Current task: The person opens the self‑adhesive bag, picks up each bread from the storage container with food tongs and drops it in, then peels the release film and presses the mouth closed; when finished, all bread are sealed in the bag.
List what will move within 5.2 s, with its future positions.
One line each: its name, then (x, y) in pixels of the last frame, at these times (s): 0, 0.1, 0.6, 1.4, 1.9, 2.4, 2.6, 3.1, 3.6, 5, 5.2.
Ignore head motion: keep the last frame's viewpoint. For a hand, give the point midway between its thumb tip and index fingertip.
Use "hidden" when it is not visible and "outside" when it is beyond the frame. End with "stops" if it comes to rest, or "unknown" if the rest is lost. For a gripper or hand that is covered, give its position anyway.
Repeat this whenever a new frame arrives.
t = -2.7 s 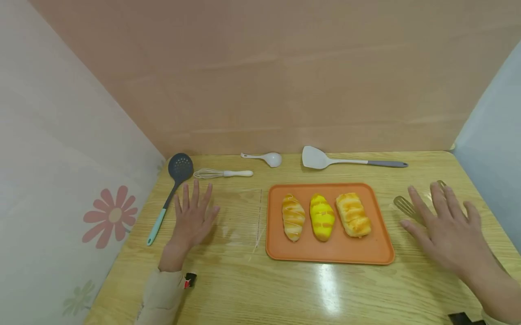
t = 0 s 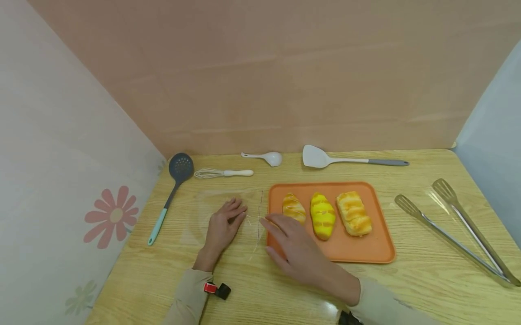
left hand: (248, 212) (248, 211) (245, 209) (238, 204) stops
right hand: (266, 236) (264, 238) (255, 242) (254, 233) (254, 234) (255, 232) (256, 231) (260, 226) (271, 221) (376, 215) (402, 212)

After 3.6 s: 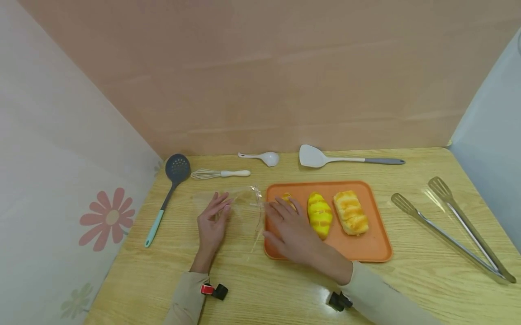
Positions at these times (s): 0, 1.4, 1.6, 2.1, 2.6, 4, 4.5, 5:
metal food tongs: (455, 232) (455, 232) (455, 232) (455, 232) (451, 228) (419, 228) (392, 238) (395, 234)
right hand: (268, 221) (372, 214) (398, 210) (452, 213) (463, 220) (424, 233) (400, 243) (402, 242)

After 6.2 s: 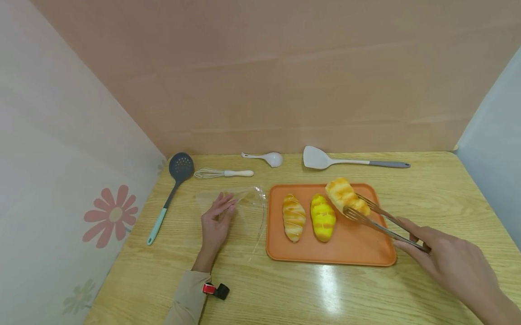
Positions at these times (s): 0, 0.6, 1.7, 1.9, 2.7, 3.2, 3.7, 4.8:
metal food tongs: (389, 226) (365, 220) (305, 225) (299, 220) (285, 220) (273, 222) stops
rectangular golden bread: (348, 199) (323, 198) (268, 218) (264, 213) (254, 214) (243, 221) (238, 220) (239, 217)
right hand: (402, 235) (380, 230) (317, 233) (312, 227) (297, 227) (284, 228) stops

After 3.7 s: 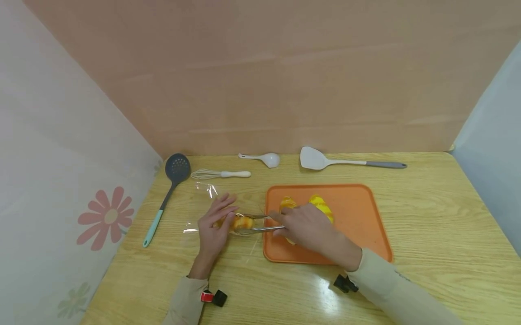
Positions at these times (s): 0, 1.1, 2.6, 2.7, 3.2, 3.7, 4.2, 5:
metal food tongs: (265, 223) (267, 222) (252, 220) (251, 220) (249, 223) (255, 222) (255, 224) (261, 225)
rectangular golden bread: (234, 221) (236, 219) (218, 213) (217, 214) (215, 217) (216, 217) (218, 217) (224, 222)
left hand: (239, 213) (235, 208) (236, 209) (237, 210) (239, 210) (240, 210) (245, 210) (244, 202)
right hand: (276, 230) (278, 228) (265, 226) (262, 227) (260, 229) (263, 228) (264, 231) (270, 232)

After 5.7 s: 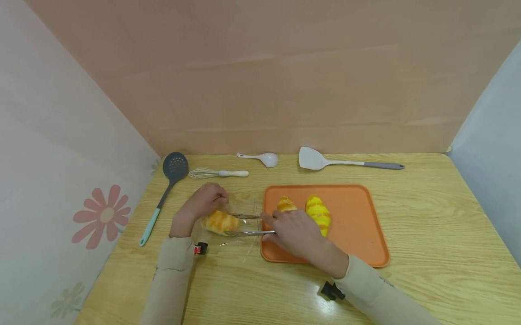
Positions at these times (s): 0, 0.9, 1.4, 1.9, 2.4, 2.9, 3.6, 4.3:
metal food tongs: (260, 225) (261, 225) (256, 223) (261, 218) (257, 217) (254, 218) (256, 221) (266, 216)
rectangular golden bread: (221, 222) (222, 222) (219, 223) (221, 218) (219, 216) (218, 216) (216, 222) (211, 221)
left hand: (229, 200) (237, 194) (241, 187) (250, 188) (251, 186) (256, 185) (257, 189) (249, 186)
right hand: (268, 232) (269, 230) (264, 227) (268, 225) (266, 220) (265, 223) (263, 226) (273, 223)

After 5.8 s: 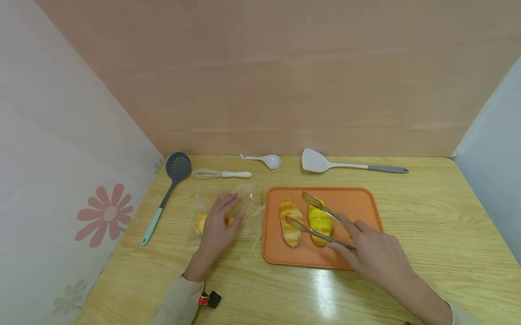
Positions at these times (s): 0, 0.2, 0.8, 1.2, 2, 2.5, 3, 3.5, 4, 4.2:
metal food tongs: (332, 227) (340, 229) (351, 246) (365, 236) (366, 231) (344, 224) (318, 224) (292, 221) (279, 217) (277, 216)
bright yellow striped bread: (321, 222) (321, 222) (321, 222) (321, 211) (323, 206) (301, 204) (279, 210) (257, 211) (248, 209) (246, 208)
left hand: (245, 207) (244, 208) (240, 206) (240, 207) (238, 203) stops
right hand: (338, 234) (350, 239) (364, 255) (377, 246) (377, 241) (360, 235) (330, 232) (304, 225) (293, 224) (290, 223)

